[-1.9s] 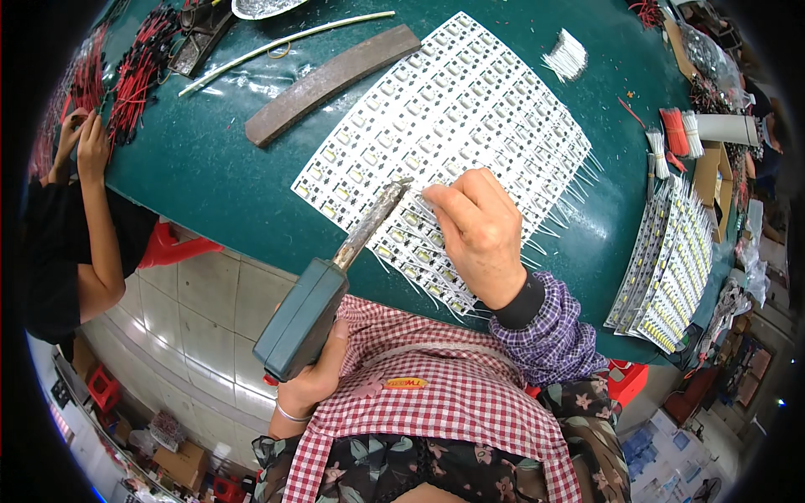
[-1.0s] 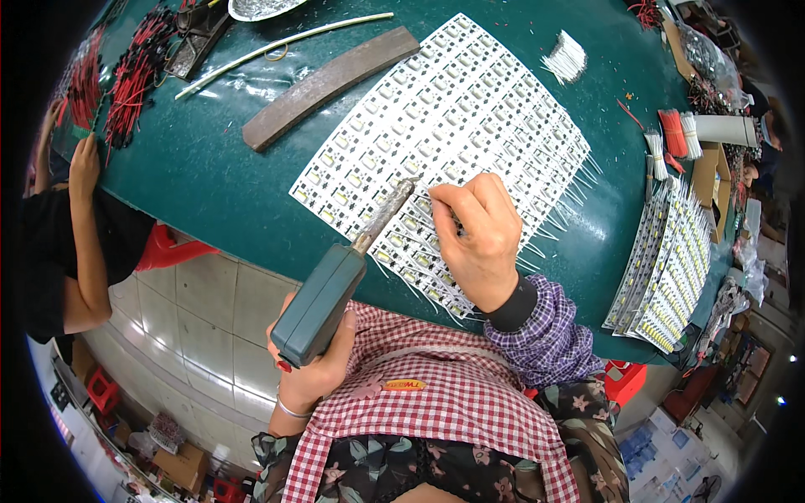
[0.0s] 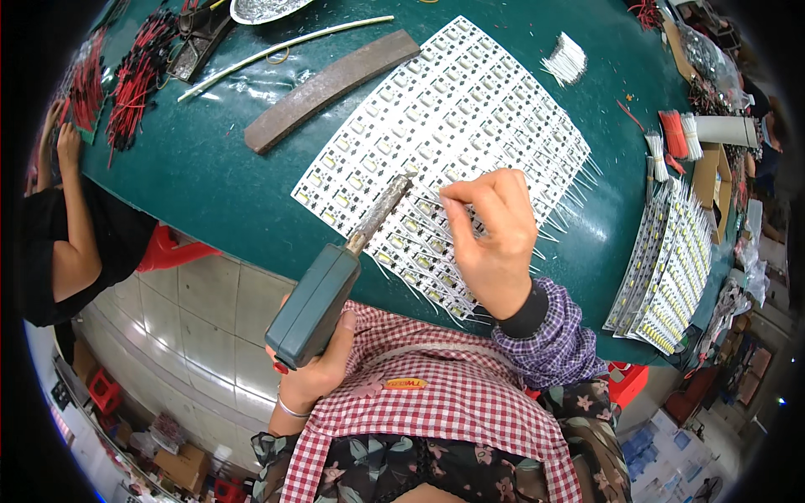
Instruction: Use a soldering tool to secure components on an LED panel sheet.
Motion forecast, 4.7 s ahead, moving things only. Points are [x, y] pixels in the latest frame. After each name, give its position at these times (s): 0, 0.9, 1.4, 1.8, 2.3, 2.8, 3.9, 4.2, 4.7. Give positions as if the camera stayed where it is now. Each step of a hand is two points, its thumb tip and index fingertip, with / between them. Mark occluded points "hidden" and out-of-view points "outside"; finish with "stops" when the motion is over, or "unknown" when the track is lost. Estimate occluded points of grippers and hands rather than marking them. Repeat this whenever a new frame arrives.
dark green soldering gun: [327, 284] [340, 280] [320, 284] [313, 270] [316, 267] [324, 271] [332, 276] [329, 278] [336, 270]
small bunch of short white wires: hidden hidden hidden [559, 78] [564, 74] [440, 183] [439, 184] [440, 185] [450, 173]
left hand: [348, 318]/[334, 299] [353, 312]/[346, 298] [341, 317]/[324, 286] [332, 305]/[314, 276] [338, 303]/[318, 271] [343, 308]/[326, 272] [351, 308]/[340, 292] [341, 311]/[329, 280] [356, 304]/[341, 285]
right hand: [453, 197]/[454, 193] [443, 189]/[447, 185] [449, 186]/[452, 183] [563, 85]/[566, 82] [566, 76]/[571, 75] [451, 199]/[454, 188] [452, 199]/[455, 191] [453, 202]/[456, 193] [461, 187]/[463, 178]

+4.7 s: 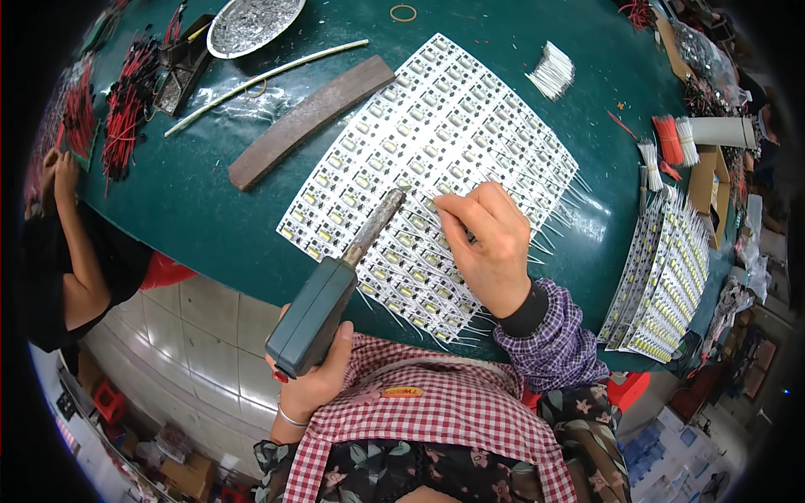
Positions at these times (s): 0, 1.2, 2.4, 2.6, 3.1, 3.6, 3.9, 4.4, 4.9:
dark green soldering gun: [326, 296] [328, 298] [326, 289] [325, 291] [331, 281] [346, 274] [341, 282] [338, 280] [348, 268]
small bunch of short white wires: [431, 200] [434, 202] [431, 193] [431, 193] [442, 183] [440, 182] [440, 184] [451, 191] [443, 178]
left hand: [346, 327]/[331, 309] [346, 328]/[334, 311] [349, 323]/[336, 305] [349, 325]/[334, 305] [353, 316]/[340, 303] [359, 310]/[353, 298] [357, 314]/[347, 300] [356, 313]/[342, 296] [364, 304]/[355, 290]
right hand: [444, 212]/[444, 205] [449, 216]/[449, 207] [443, 206]/[446, 197] [443, 206]/[447, 200] [454, 195]/[458, 190] [453, 194]/[456, 189] [452, 195]/[455, 190] [466, 202]/[467, 196] [456, 191]/[458, 185]

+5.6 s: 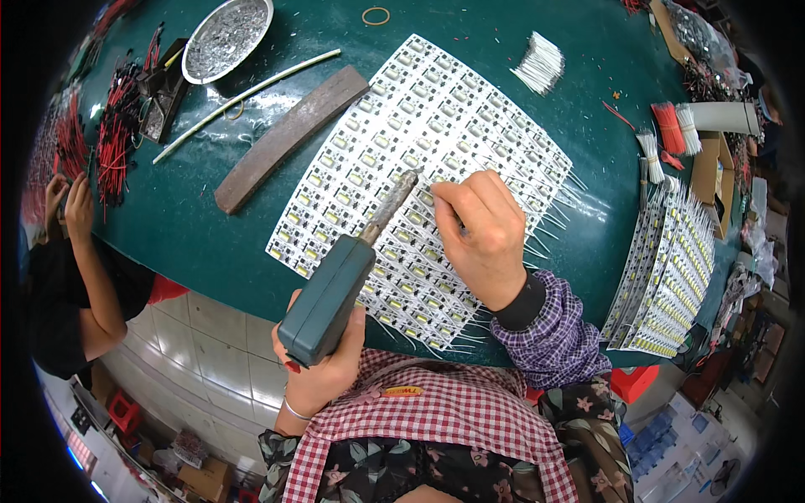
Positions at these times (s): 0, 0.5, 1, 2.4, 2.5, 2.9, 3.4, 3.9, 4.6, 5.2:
dark green soldering gun: [341, 278] [345, 276] [329, 284] [343, 272] [340, 275] [341, 273] [330, 283] [337, 268] [347, 261] [332, 271]
small bunch of short white wires: [428, 187] [428, 187] [428, 188] [430, 174] [431, 174] [432, 173] [431, 174] [442, 170] stops
left hand: [356, 314]/[349, 301] [358, 311]/[352, 299] [348, 321]/[335, 296] [359, 310]/[350, 296] [357, 312]/[348, 298] [360, 310]/[348, 296] [347, 320]/[340, 297] [359, 305]/[344, 287] [365, 301]/[354, 284] [349, 310]/[339, 282]
right hand: [445, 200]/[443, 194] [444, 200]/[443, 193] [443, 199]/[442, 196] [449, 188]/[446, 177] [449, 188]/[446, 177] [449, 188]/[448, 178] [447, 188]/[448, 180] [455, 183]/[456, 176] stops

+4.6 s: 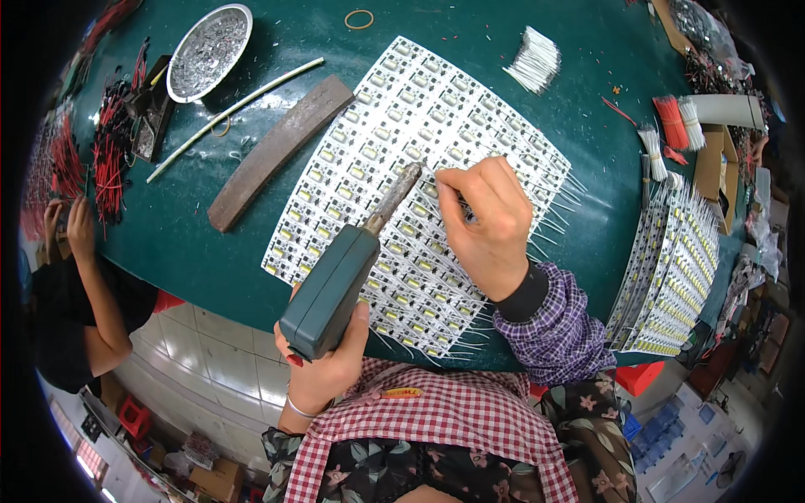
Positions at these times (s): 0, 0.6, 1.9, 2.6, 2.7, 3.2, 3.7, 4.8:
dark green soldering gun: [342, 270] [328, 281] [322, 269] [338, 264] [336, 264] [331, 267] [343, 263] [350, 266]
small bunch of short white wires: hidden hidden [469, 139] [440, 167] stops
left hand: [361, 310]/[350, 294] [347, 318]/[335, 292] [349, 306]/[329, 285] [360, 300]/[346, 288] [359, 301]/[346, 289] [360, 303]/[345, 294] [362, 304]/[352, 291] [364, 303]/[352, 287]
right hand: [447, 187]/[446, 183] [444, 187]/[444, 185] [484, 151]/[488, 145] [459, 178]/[457, 170] [461, 179]/[457, 170] [471, 181]/[459, 167] stops

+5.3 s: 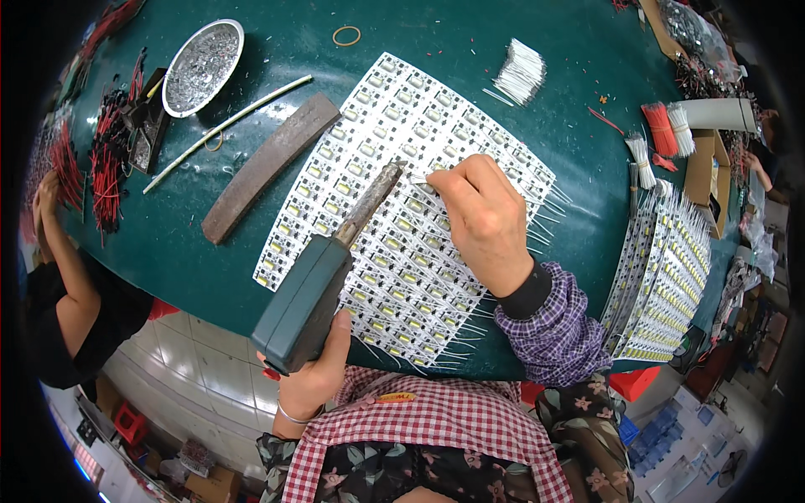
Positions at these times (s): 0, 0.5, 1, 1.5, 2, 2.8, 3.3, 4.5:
dark green soldering gun: [317, 280] [312, 274] [331, 264] [336, 258] [170, 272] [314, 245] [328, 251] [326, 253]
small bunch of short white wires: [423, 180] [435, 176] [425, 174] [425, 174] [429, 172] [445, 169] [432, 166] [431, 164]
left hand: [341, 317]/[327, 299] [341, 315]/[327, 298] [356, 303]/[343, 291] [358, 300]/[347, 289] [240, 315]/[188, 262] [341, 289]/[322, 268] [340, 298]/[326, 263] [341, 301]/[329, 270]
right hand: [454, 194]/[442, 184] [454, 187]/[449, 175] [445, 189]/[441, 176] [448, 193]/[441, 177] [447, 192]/[441, 176] [469, 183]/[463, 171] [452, 179]/[447, 170] [455, 176]/[450, 169]

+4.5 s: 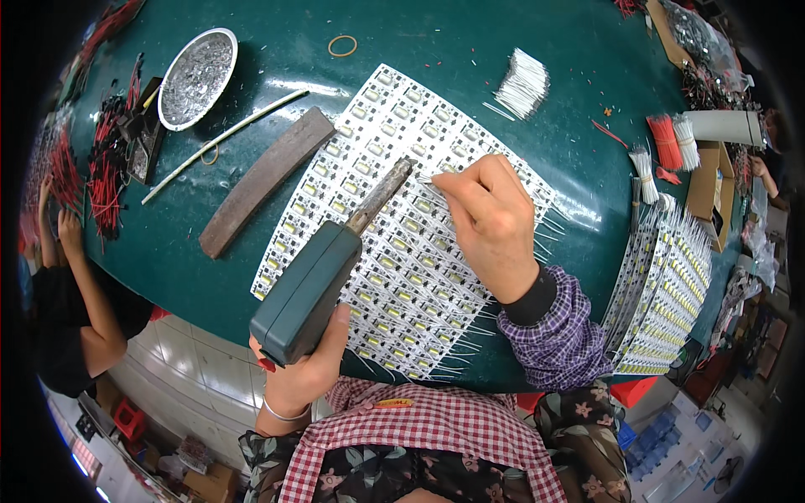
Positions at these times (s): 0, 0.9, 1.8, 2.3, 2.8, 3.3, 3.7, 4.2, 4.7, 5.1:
dark green soldering gun: [322, 268] [326, 269] [322, 270] [328, 267] [331, 267] [324, 268] [330, 258] [336, 254] [330, 254] [325, 259]
left hand: [337, 315]/[325, 285] [345, 310]/[335, 296] [339, 317]/[326, 290] [345, 309]/[335, 294] [346, 310]/[342, 300] [344, 313]/[331, 290] [349, 300]/[340, 282] [354, 297]/[349, 288] [346, 301]/[335, 275] [343, 308]/[326, 273]
right hand: [452, 192]/[447, 186] [460, 200]/[446, 184] [454, 191]/[444, 181] [451, 189]/[450, 180] [450, 190]/[450, 180] [453, 190]/[450, 182] [458, 182]/[458, 174] stops

